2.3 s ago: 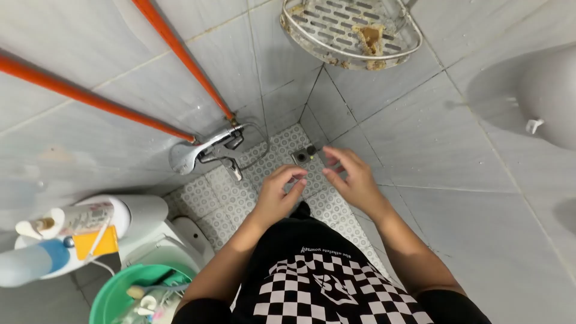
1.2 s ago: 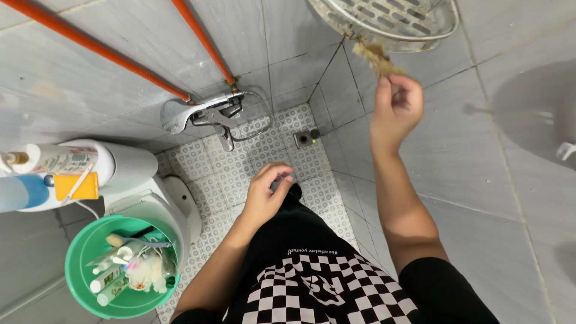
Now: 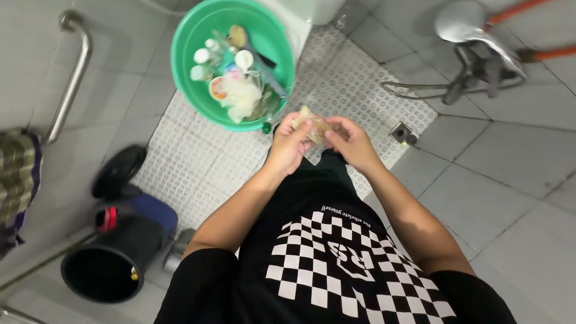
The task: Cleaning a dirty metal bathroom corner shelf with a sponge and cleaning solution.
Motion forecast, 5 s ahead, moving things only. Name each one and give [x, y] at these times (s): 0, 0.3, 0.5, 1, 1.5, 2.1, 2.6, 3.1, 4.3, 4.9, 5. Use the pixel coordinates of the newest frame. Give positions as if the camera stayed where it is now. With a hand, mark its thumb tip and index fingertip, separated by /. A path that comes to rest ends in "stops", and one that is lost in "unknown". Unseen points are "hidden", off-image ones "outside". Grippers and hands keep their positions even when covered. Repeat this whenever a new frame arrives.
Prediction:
worn yellow-brown sponge: [312, 125] [243, 123] [233, 124] [231, 120] [260, 117] [301, 102] [320, 70] [311, 76] [324, 85] [295, 110] [288, 113]
green dish soap bottle: [269, 115] [269, 115] [269, 115] [272, 104] [300, 127] [331, 122] [343, 122] [355, 112] [522, 14] [343, 105] [331, 107]
left hand: [306, 122]/[308, 118] [241, 117]/[241, 112] [238, 122]/[234, 113] [242, 120]/[241, 104] [294, 151]/[293, 99] [327, 122]/[326, 96] [345, 82]/[350, 74] [329, 63]/[331, 37] [326, 71]/[336, 49] [304, 97]/[316, 76] [299, 104]/[310, 82]
right hand: [327, 135]/[325, 124] [288, 132]/[284, 113] [277, 140]/[262, 118] [271, 113]/[276, 98] [290, 130]/[305, 112] [329, 132]/[358, 74] [339, 134]/[358, 83] [344, 127]/[371, 76] [412, 70]/[366, 49] [342, 125]/[342, 66] [323, 129]/[330, 69]

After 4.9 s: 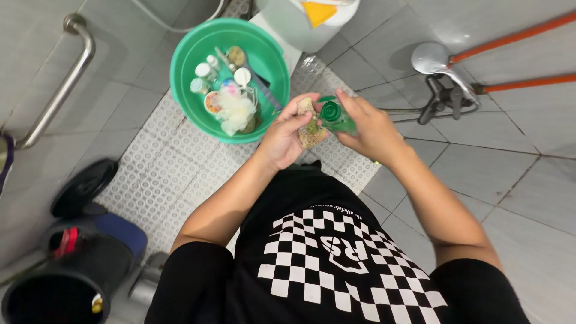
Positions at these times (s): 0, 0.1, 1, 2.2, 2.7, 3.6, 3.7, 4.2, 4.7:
worn yellow-brown sponge: [311, 127] [303, 129] [251, 146] [305, 130] [424, 159] outside outside outside outside
green dish soap bottle: [338, 119] [327, 120] [264, 106] hidden hidden hidden hidden hidden hidden
left hand: [308, 113]/[315, 96] [302, 118]/[309, 100] [246, 136]/[248, 122] [304, 133]/[301, 104] [426, 154]/[435, 130] outside outside outside outside
right hand: [337, 134]/[338, 89] [321, 138]/[327, 90] [266, 115]/[269, 97] [327, 127]/[319, 121] [437, 160]/[425, 150] outside outside outside outside

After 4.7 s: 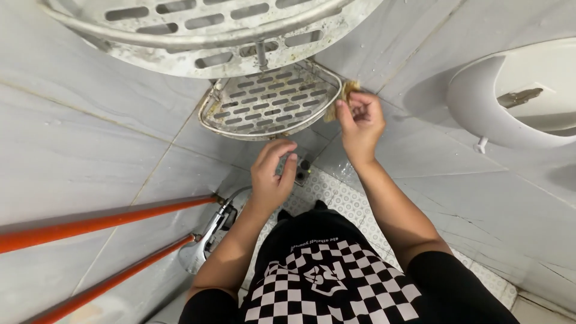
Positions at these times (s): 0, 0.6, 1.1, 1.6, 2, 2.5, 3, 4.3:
worn yellow-brown sponge: [343, 97] [351, 92] [346, 92] [341, 97] [333, 106] [344, 101] [335, 103] [342, 87]
left hand: [294, 153]/[292, 145] [295, 135]/[297, 126] [289, 135]/[297, 125] [285, 139]/[292, 127] [283, 138]/[289, 129] [284, 138]/[292, 130] [281, 137]/[291, 128] [287, 139]/[292, 129]
right hand: [340, 103]/[352, 96] [336, 110]/[343, 94] [345, 98]/[344, 86] [324, 115]/[324, 108] [326, 117]/[339, 98] [336, 108]/[335, 104] [326, 111]/[325, 109] [334, 106]/[331, 97]

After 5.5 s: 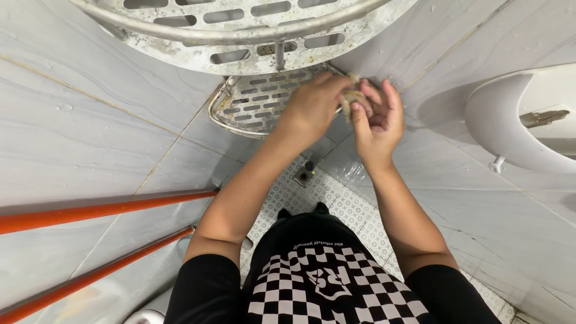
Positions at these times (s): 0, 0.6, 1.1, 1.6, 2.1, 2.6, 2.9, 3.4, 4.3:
worn yellow-brown sponge: [355, 99] [328, 82] [325, 60] [355, 82] [354, 80] [344, 71] [334, 98] hidden hidden
left hand: [339, 97]/[350, 81] [335, 85]/[326, 73] [329, 69]/[322, 52] [342, 92]/[346, 84] [344, 98]/[344, 87] [346, 74]/[339, 84] [334, 107]/[326, 105] [311, 60]/[310, 59] [308, 62]/[308, 55]
right hand: [358, 106]/[387, 81] [358, 115]/[356, 106] [352, 121]/[349, 115] [354, 119]/[351, 114] [352, 122]/[348, 118] [356, 125]/[351, 119] [352, 128]/[348, 123] stops

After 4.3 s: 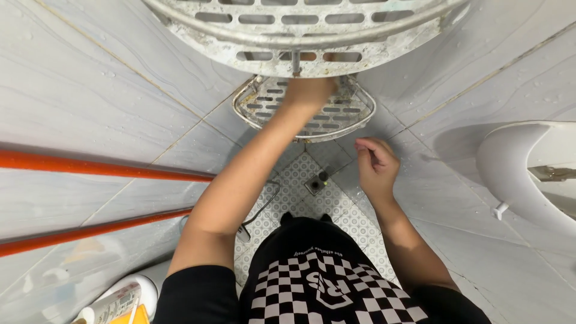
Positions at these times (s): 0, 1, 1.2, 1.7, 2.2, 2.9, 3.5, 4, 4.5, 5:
left hand: [333, 74]/[333, 67] [347, 79]/[343, 66] [326, 82]/[318, 69] [314, 60]/[311, 58] [342, 98]/[339, 99] [362, 97]/[364, 87] [373, 110]/[370, 100] [339, 128]/[345, 122] [353, 124]/[354, 122] [338, 130]/[335, 129]

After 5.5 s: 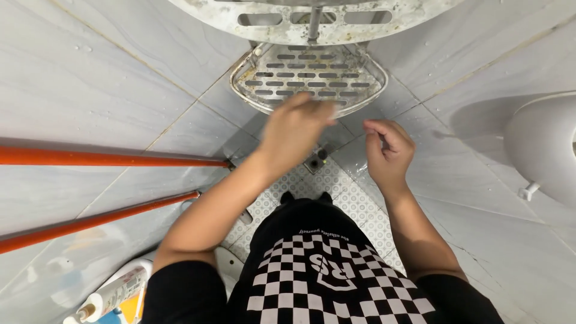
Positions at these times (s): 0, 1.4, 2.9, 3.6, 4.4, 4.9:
worn yellow-brown sponge: hidden hidden [269, 115] [222, 97] [229, 73] [202, 96]
left hand: [326, 119]/[322, 116] [386, 73]/[370, 67] [243, 125]/[242, 115] [235, 120]/[228, 103] [239, 114]/[233, 100] [233, 113]/[229, 99]
right hand: [371, 128]/[366, 122] [382, 134]/[379, 130] [273, 123]/[268, 109] [222, 96]/[229, 91] [243, 77]/[227, 73] [214, 96]/[206, 100]

